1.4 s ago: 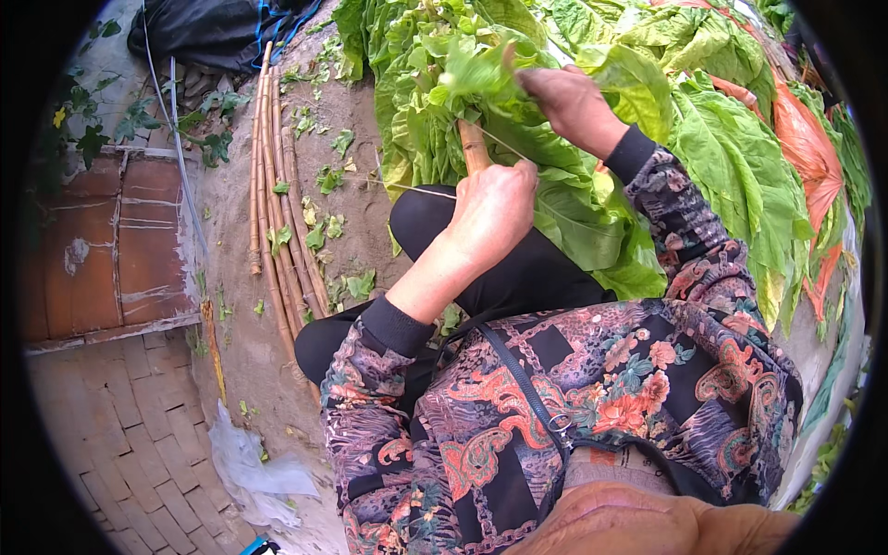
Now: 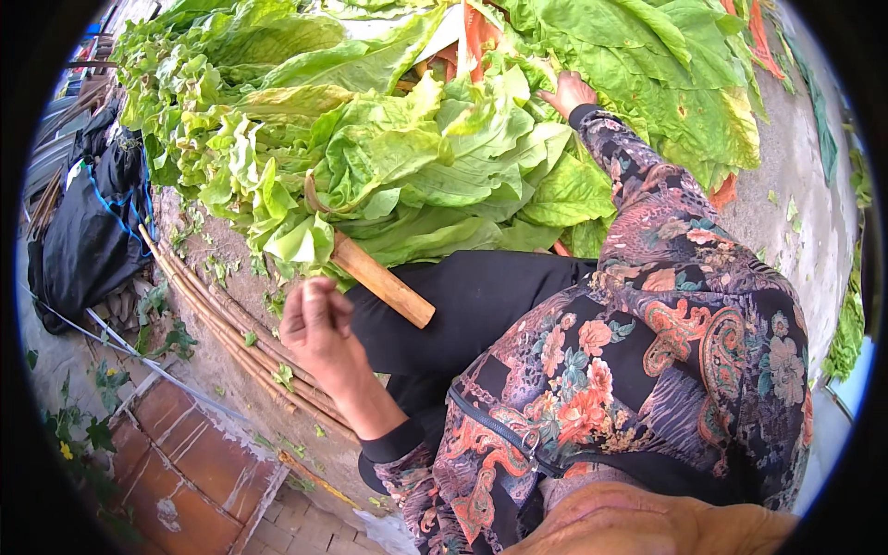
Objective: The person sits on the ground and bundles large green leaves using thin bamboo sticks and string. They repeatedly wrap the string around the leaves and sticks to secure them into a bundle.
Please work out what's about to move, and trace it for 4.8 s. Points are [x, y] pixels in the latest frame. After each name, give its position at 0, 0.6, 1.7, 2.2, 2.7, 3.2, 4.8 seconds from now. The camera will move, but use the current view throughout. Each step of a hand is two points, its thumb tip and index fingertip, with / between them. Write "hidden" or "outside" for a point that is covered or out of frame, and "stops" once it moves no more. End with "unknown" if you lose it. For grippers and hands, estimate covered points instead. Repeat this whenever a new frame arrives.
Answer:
thin string: [311, 271] [354, 234] [320, 276] [316, 259] hidden hidden [327, 249]
bunch of green leaves: [576, 173] [561, 166] [599, 149] [613, 134] [348, 320] [424, 221] [386, 149]
left hand: [317, 280]/[330, 284] [396, 231]/[396, 235] [364, 232]/[365, 235] [375, 220]/[375, 218] [313, 290]/[310, 290] [348, 259]/[353, 251] [350, 278]/[352, 269]
right hand: [540, 93]/[554, 81] [523, 119]/[536, 107] [612, 57]/[605, 42] [635, 13]/[634, 6] [367, 203]/[357, 180] [420, 209]/[408, 206] [311, 238]/[301, 224]

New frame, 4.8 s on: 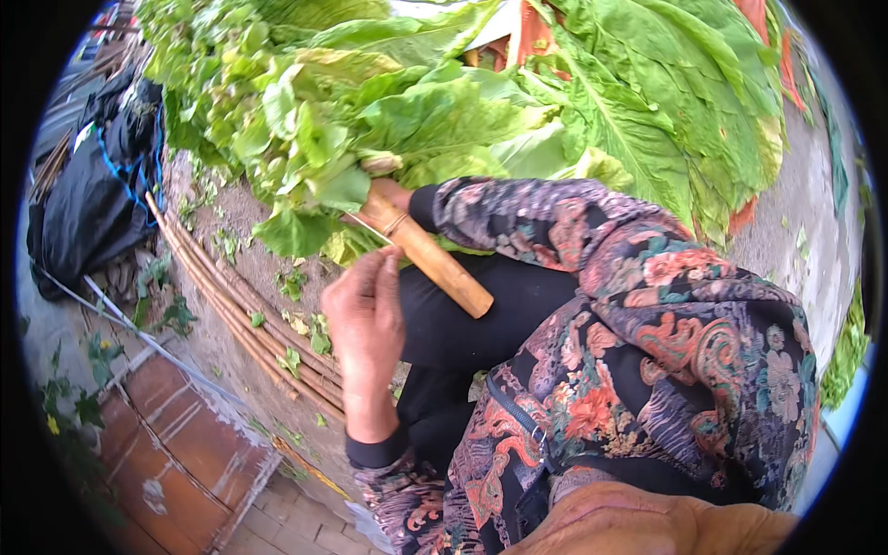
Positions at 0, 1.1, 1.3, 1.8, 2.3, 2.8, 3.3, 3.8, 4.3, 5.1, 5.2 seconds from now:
thick bamboo pole strung with leaves: [409, 239] [409, 239] [409, 239] [409, 239] [409, 239] [409, 239] [409, 239] [409, 239] [389, 282] [327, 320] [337, 313]
thin string: [369, 229] [426, 228] [389, 197] [341, 223] [360, 254] [301, 316] [264, 360] hidden hidden hidden hidden
bunch of green leaves: [437, 139] [376, 168] [376, 168] hidden hidden hidden hidden hidden hidden hidden hidden
bunch of green leaves: hidden [549, 119] [559, 158] [512, 189] [489, 172] [459, 157] [435, 86] [441, 156] [442, 151] [352, 181] [346, 193]
left hand: [390, 260]/[391, 251] [493, 250]/[483, 222] [475, 207]/[436, 177] [397, 250]/[352, 212] [389, 296]/[381, 277] [320, 280]/[322, 275] [231, 388]/[230, 385] [329, 297]/[318, 290] [382, 290]/[353, 274] [332, 326]/[333, 301] [344, 324]/[354, 295]
right hand: [341, 220]/[332, 205] [556, 100]/[560, 88] [560, 146]/[544, 125] [464, 129]/[440, 105] [452, 156]/[434, 144] [375, 246]/[354, 242] [383, 244]/[382, 240] [352, 265]/[339, 248] [349, 264]/[325, 231] [304, 273]/[285, 249] [316, 272]/[295, 250]

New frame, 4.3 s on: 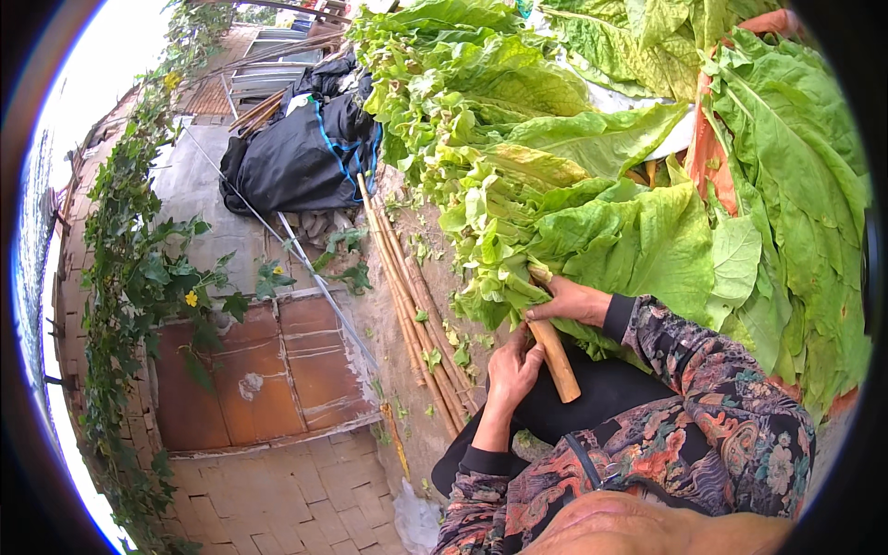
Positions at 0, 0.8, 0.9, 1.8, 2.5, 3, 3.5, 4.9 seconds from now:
thick bamboo pole strung with leaves: [548, 343] [499, 333] [510, 331] [501, 383] [496, 384] [502, 386] [507, 384] [512, 382]
thin string: hidden hidden hidden [449, 403] [574, 353] [565, 352] hidden [477, 417]
bunch of green leaves: [624, 250] [549, 251] [541, 257] hidden hidden hidden hidden hidden
left hand: [541, 344]/[525, 321] [492, 351]/[502, 332] [502, 352]/[519, 333] [419, 433]/[420, 427] [587, 363]/[588, 359] [598, 361]/[598, 356] [544, 351]/[553, 350] [457, 424]/[460, 418]
right hand: [525, 315]/[516, 281] [489, 305]/[480, 278] [497, 307]/[487, 282] [490, 368]/[488, 366] [489, 370]/[478, 358] [502, 385]/[497, 366] [503, 381]/[501, 363] [507, 366]/[511, 365]

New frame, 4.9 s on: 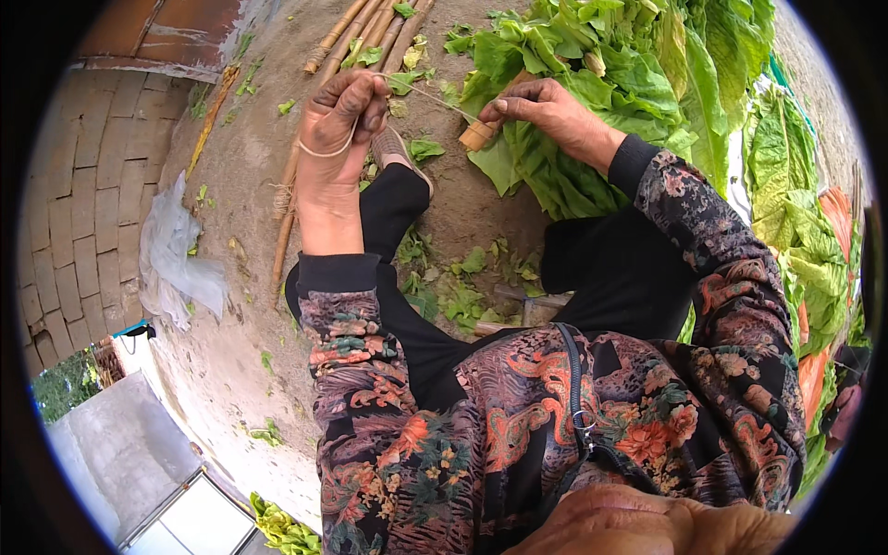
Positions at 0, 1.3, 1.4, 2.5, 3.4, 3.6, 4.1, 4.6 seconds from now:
thick bamboo pole strung with leaves: [486, 126] [494, 86] [494, 86] [494, 86] [494, 86] [494, 86] [471, 61] [444, 113]
thin string: [430, 97] [521, 76] [523, 75] [479, 89] [524, 80] [493, 83] hidden hidden
left hand: [363, 83]/[378, 80] [515, 83]/[514, 71] [518, 76]/[516, 68] [497, 98]/[502, 102] [509, 63]/[511, 61] outside [477, 102]/[467, 94] [452, 136]/[454, 116]
right hand: [498, 106]/[487, 114] [541, 33]/[525, 34] [545, 30]/[530, 30] [482, 92]/[492, 80] [494, 25]/[507, 28] [518, 4]/outside [477, 84]/[471, 80] [517, 165]/[514, 173]

